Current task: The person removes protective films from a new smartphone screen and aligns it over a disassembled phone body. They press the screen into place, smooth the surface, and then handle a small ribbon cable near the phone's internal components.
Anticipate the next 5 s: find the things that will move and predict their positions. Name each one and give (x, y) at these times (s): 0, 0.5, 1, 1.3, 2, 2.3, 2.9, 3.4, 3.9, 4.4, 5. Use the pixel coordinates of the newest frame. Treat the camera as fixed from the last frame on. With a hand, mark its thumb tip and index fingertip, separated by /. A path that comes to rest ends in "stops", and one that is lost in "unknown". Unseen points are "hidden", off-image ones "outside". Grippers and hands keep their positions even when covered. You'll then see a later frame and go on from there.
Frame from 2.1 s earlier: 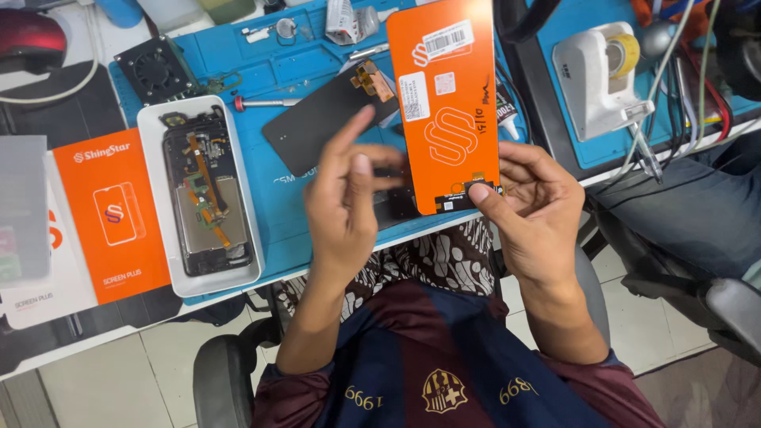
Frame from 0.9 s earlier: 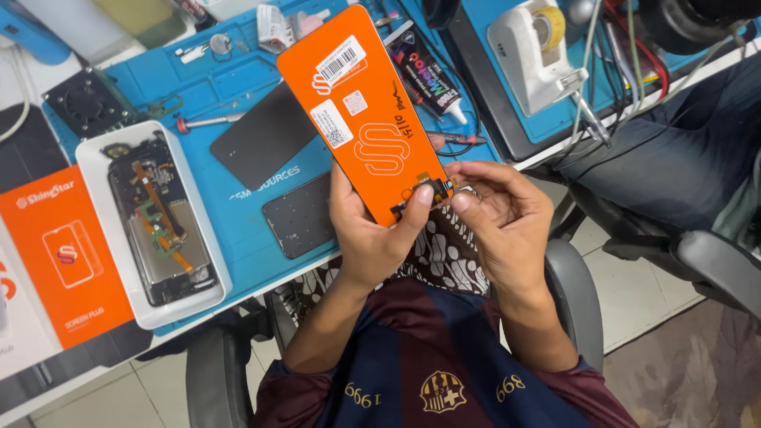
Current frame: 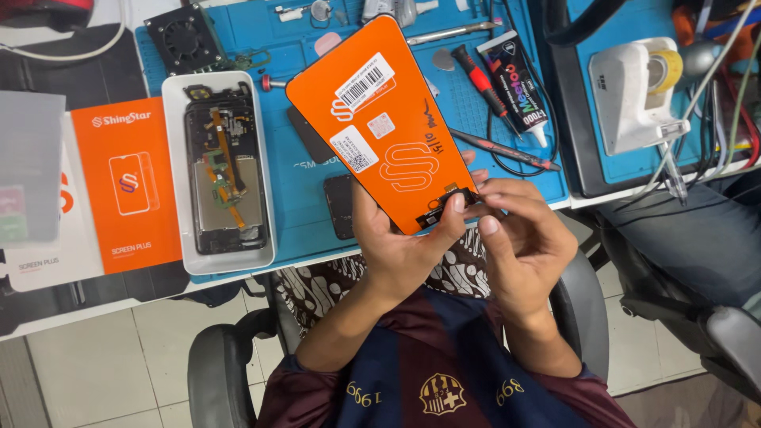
new phone screen with orange backing: (380, 126) (370, 122) (390, 122) (403, 115) (400, 116) (401, 115) (401, 111) (412, 111) (429, 113) (451, 109) (468, 76)
left hand: (458, 199)/(420, 153) (454, 186)/(414, 152) (472, 185)/(432, 147) (480, 188)/(441, 144) (475, 191)/(434, 137) (476, 188)/(436, 136) (475, 184)/(441, 135) (471, 182)/(448, 132) (459, 185)/(443, 127) (468, 214)/(451, 135) (431, 168)/(381, 105)
right hand: (485, 220)/(491, 195) (472, 210)/(480, 183) (498, 217)/(505, 181) (490, 228)/(500, 195) (496, 226)/(505, 183) (504, 228)/(506, 184) (486, 225)/(501, 186) (487, 211)/(518, 166) (487, 203)/(501, 172) (500, 194)/(510, 171) (485, 177)/(501, 157)

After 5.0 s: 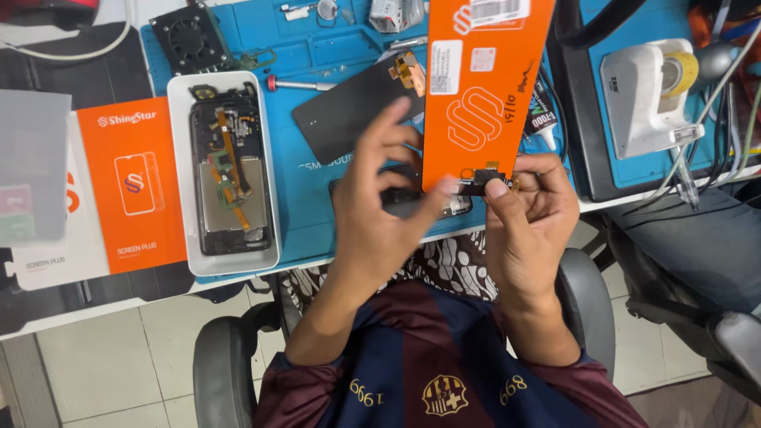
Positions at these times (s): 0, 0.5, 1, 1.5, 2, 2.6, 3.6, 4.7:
new phone screen with orange backing: (482, 83) (440, 98) (417, 138) (436, 137) (460, 127) (490, 109) (448, 110) (484, 94)
left hand: (442, 177)/(394, 112) (421, 197)/(309, 95) (425, 152)/(282, 44) (378, 79)/(327, 4) (361, 219)/(315, 165) (458, 246)/(375, 165) (544, 228)/(406, 121) (498, 213)/(432, 85)
right hand: (496, 185)/(513, 166) (467, 196)/(478, 183) (463, 216)/(471, 196) (482, 212)/(495, 193) (496, 211)/(510, 189) (514, 202)/(530, 175) (510, 187)/(538, 179) (582, 173)/(529, 142)

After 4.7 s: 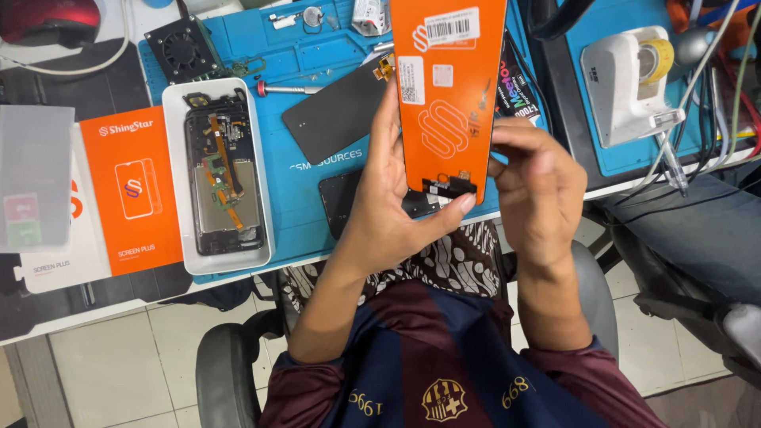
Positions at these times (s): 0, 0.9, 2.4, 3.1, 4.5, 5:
new phone screen with orange backing: (447, 89) (518, 157) (611, 172) (599, 143) (585, 98) (665, 118)
black phone body frame: (342, 200) (342, 200) (342, 200) (342, 200) (393, 187) (454, 134)
left hand: (469, 203)/(396, 84) (470, 282)/(434, 117) (488, 254)/(450, 110) (474, 242)/(440, 104) (375, 232)/(323, 115) (458, 182)/(395, 80)
right hand: (546, 157)/(498, 134) (550, 228)/(465, 94) (565, 256)/(607, 70) (551, 230)/(594, 54) (518, 169)/(606, 61) (589, 185)/(694, 52)

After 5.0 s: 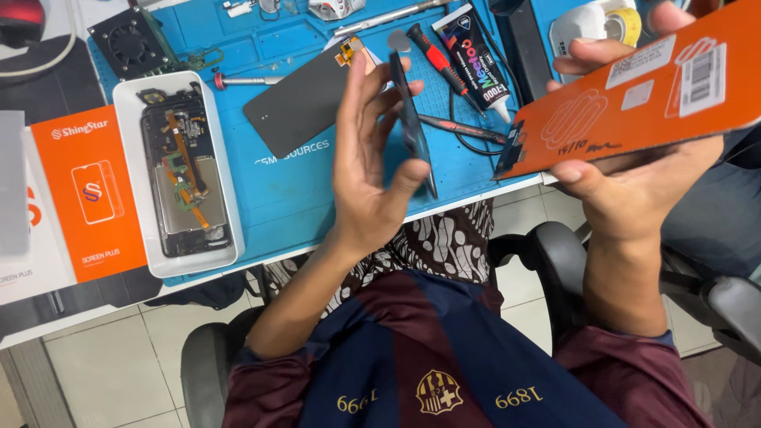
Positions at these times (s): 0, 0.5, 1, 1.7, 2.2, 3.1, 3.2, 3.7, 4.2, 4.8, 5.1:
new phone screen with orange backing: (630, 101) (645, 186) (650, 194) (500, 117) (482, 45) (461, 40) (461, 42) (474, 77) (452, 100) (422, 128) (405, 141)
black phone body frame: (411, 125) (412, 136) (388, 129) (376, 148) (399, 144) (408, 138) (407, 138) (405, 139) (405, 137) (387, 137) (383, 139)
left hand: (422, 174)/(357, 70) (350, 76)/(441, 69) (317, 90)/(415, 63) (411, 181)/(308, 51) (463, 179)/(334, 61) (467, 168)/(339, 59) (467, 169)/(340, 53) (458, 168)/(350, 50) (441, 156)/(362, 47) (411, 157)/(373, 51) (397, 154)/(374, 52)
right hand: (556, 172)/(660, 31) (592, 259)/(667, 91) (595, 275)/(692, 120) (449, 180)/(508, 68) (455, 153)/(474, 71) (442, 173)/(449, 90) (445, 179)/(451, 93) (460, 190)/(464, 86) (437, 195)/(443, 93) (415, 220)/(431, 99) (404, 226)/(421, 97)

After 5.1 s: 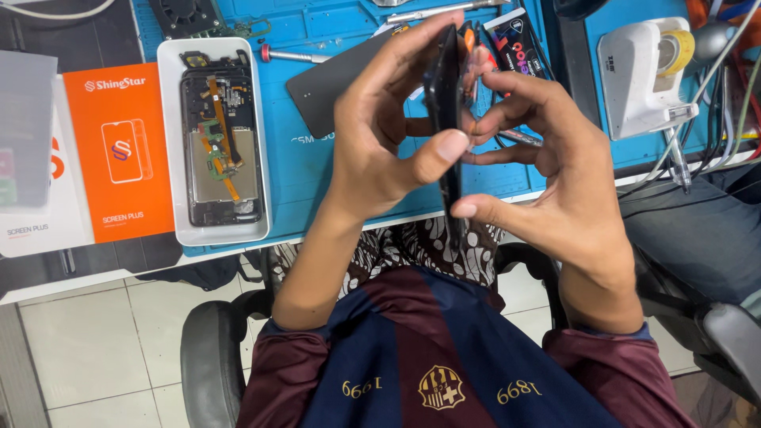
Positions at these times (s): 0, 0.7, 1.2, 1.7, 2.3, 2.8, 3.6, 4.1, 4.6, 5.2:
new phone screen with orange backing: (464, 125) (492, 143) (495, 168) (480, 225) (465, 216) (458, 216) (450, 212) (448, 215) (454, 209) (451, 215)
black phone body frame: (446, 119) (460, 172) (468, 193) (457, 225) (434, 216) (428, 214) (408, 215) (403, 219) (414, 212) (412, 211)
left hand: (462, 136)/(446, 27) (471, 121)/(504, 121) (487, 122)/(513, 114) (440, 351)/(425, 130) (459, 303)/(430, 135) (448, 292)/(427, 147) (431, 292)/(403, 147) (427, 297)/(398, 154) (391, 250)/(376, 166) (398, 252)/(403, 185)
right hand: (449, 212)/(486, 81) (492, 233)/(433, 206) (492, 232)/(447, 202) (492, 255)/(477, 144) (469, 272)/(476, 147) (460, 271)/(458, 147) (448, 267)/(457, 148) (448, 277)/(456, 153) (447, 252)/(466, 145) (450, 234)/(471, 151)

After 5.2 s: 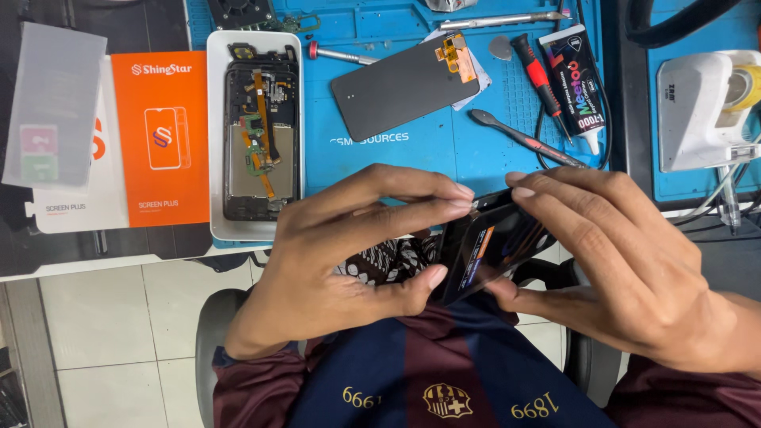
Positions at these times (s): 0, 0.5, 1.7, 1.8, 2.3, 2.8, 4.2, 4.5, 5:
new phone screen with orange backing: (499, 247) (496, 244) (494, 213) (494, 213) (490, 215) (489, 215) (484, 209) (484, 218) (478, 237)
black phone body frame: (458, 238) (473, 205) (468, 172) (468, 171) (467, 173) (463, 173) (463, 165) (463, 177) (466, 197)
left hand: (439, 279)/(457, 215) (435, 256)/(429, 225) (421, 213)/(407, 207) (419, 213)/(404, 204) (417, 209)/(400, 200) (422, 213)/(414, 197) (383, 174)/(386, 193) (414, 195)/(424, 162) (427, 190)/(432, 186)
right hand: (490, 261)/(529, 183) (492, 261)/(526, 183) (489, 259)/(513, 163) (490, 260)/(513, 163) (485, 262)/(515, 162) (484, 257)/(515, 164) (481, 254)/(514, 161) (482, 257)/(515, 168) (487, 264)/(511, 187)

